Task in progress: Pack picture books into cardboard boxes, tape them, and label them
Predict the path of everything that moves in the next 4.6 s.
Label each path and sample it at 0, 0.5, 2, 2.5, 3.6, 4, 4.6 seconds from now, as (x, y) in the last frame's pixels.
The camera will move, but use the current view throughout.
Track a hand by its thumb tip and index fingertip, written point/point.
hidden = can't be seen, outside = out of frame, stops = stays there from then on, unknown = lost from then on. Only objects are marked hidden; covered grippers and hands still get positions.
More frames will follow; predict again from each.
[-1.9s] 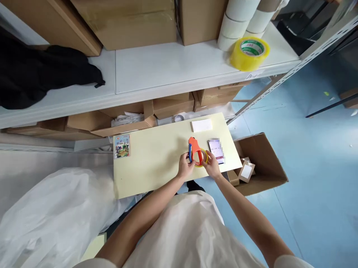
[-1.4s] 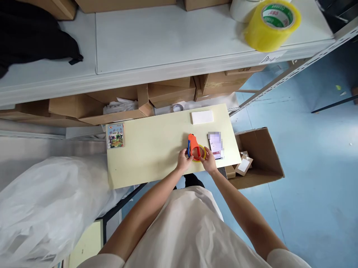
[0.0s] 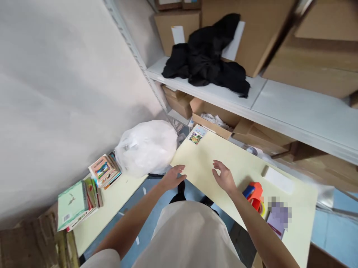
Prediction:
white foam wrapping sheet: hidden hidden (177, 142) (199, 161) (204, 170) stops
left hand: (185, 176)/(186, 167) (146, 155)/(148, 147) unknown
right hand: (214, 170)/(212, 162) (160, 150)/(159, 147) (221, 176)/(214, 175) (227, 194)/(221, 191) (214, 188)/(226, 179) (204, 162)/(211, 157) (200, 140)/(201, 140)

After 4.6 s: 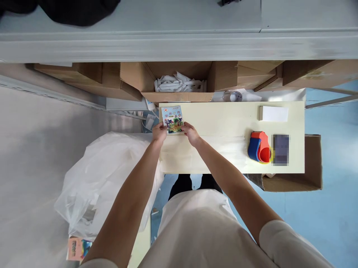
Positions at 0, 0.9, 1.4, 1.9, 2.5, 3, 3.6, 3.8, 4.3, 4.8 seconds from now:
white foam wrapping sheet: (202, 153) (202, 153) (202, 153) (204, 157) (206, 152) (206, 151) (206, 151) (206, 150) (211, 152) (206, 150)
small colorful picture book: (173, 120) (235, 154) (236, 154) (235, 156) (232, 149) (229, 151) (226, 152) (226, 152) (231, 151) (215, 150)
left hand: (168, 125)/(167, 123) (226, 164)/(224, 153) (230, 174)/(233, 160) (229, 175)/(232, 161) (206, 169)/(206, 160) (204, 171)/(205, 162) (218, 179)/(221, 165) (217, 179)/(219, 165) (216, 176)/(216, 165) (200, 167)/(200, 160)
right hand: (180, 126)/(180, 123) (241, 161)/(239, 158) (239, 166)/(246, 156) (239, 162)/(243, 162) (226, 162)/(226, 155) unknown

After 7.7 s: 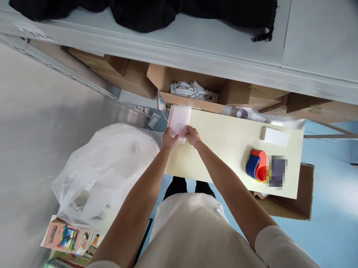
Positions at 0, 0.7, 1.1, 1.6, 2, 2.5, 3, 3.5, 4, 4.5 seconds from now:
left hand: (177, 135)/(173, 128) (189, 167)/(189, 158) (180, 185)/(182, 175) (163, 256)/(157, 240) outside outside outside outside outside outside
right hand: (186, 135)/(183, 130) (203, 165)/(203, 158) (204, 180)/(203, 175) (163, 233)/(163, 223) outside outside outside outside outside outside

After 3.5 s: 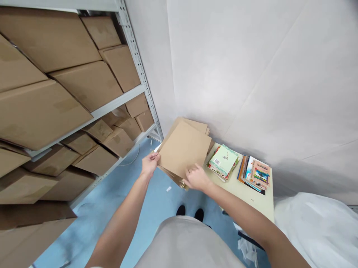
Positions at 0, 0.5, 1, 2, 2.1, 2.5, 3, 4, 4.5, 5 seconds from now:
small folding cardboard box: (184, 150) (204, 185) outside outside outside outside outside outside outside outside
left hand: (161, 153)/(158, 153) (186, 165)/(186, 162) outside outside outside outside outside outside outside outside
right hand: (184, 177)/(185, 168) (231, 173)/(225, 172) outside unknown

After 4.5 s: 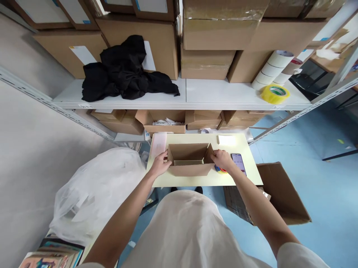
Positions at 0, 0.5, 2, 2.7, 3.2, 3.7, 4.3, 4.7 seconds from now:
left hand: (170, 162)/(173, 150) (169, 169)/(173, 155) (174, 175)/(177, 164) (172, 169)/(172, 165) (171, 165)/(165, 158) (172, 163)/(171, 157) (171, 163)/(168, 151) (172, 164)/(173, 152)
right hand: (213, 155)/(214, 160) (211, 160)/(213, 164) (206, 175)/(201, 163) (208, 169)/(205, 162) (207, 162)/(209, 159) (203, 161)/(207, 139) (206, 162)/(200, 153) (206, 163)/(206, 151)

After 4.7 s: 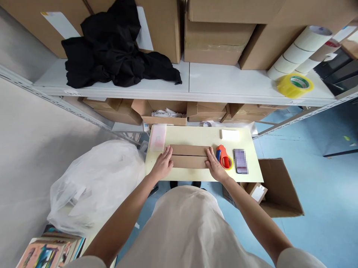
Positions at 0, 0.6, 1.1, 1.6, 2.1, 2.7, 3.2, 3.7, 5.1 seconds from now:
orange and blue tape dispenser: (224, 157) (224, 157) (224, 157) (224, 157) (224, 157) (223, 154) (196, 149) (195, 153) (194, 157)
small folding cardboard box: (190, 156) (190, 157) (190, 157) (191, 156) (191, 155) (192, 156) (190, 158) (188, 161) (188, 166)
left hand: (171, 161)/(173, 148) (177, 164)/(181, 152) (182, 168)/(183, 154) (183, 168)/(184, 155) (189, 173)/(187, 155) (187, 171)/(188, 155) (185, 169)/(188, 157) (185, 167)/(186, 154) (187, 151)/(186, 151)
right hand: (208, 162)/(208, 149) (206, 161)/(205, 150) (199, 169)/(198, 154) (199, 170)/(200, 154) (202, 170)/(202, 154) (219, 158)/(220, 159) (208, 141)/(215, 151) (203, 144)/(211, 153) (204, 148)/(212, 156)

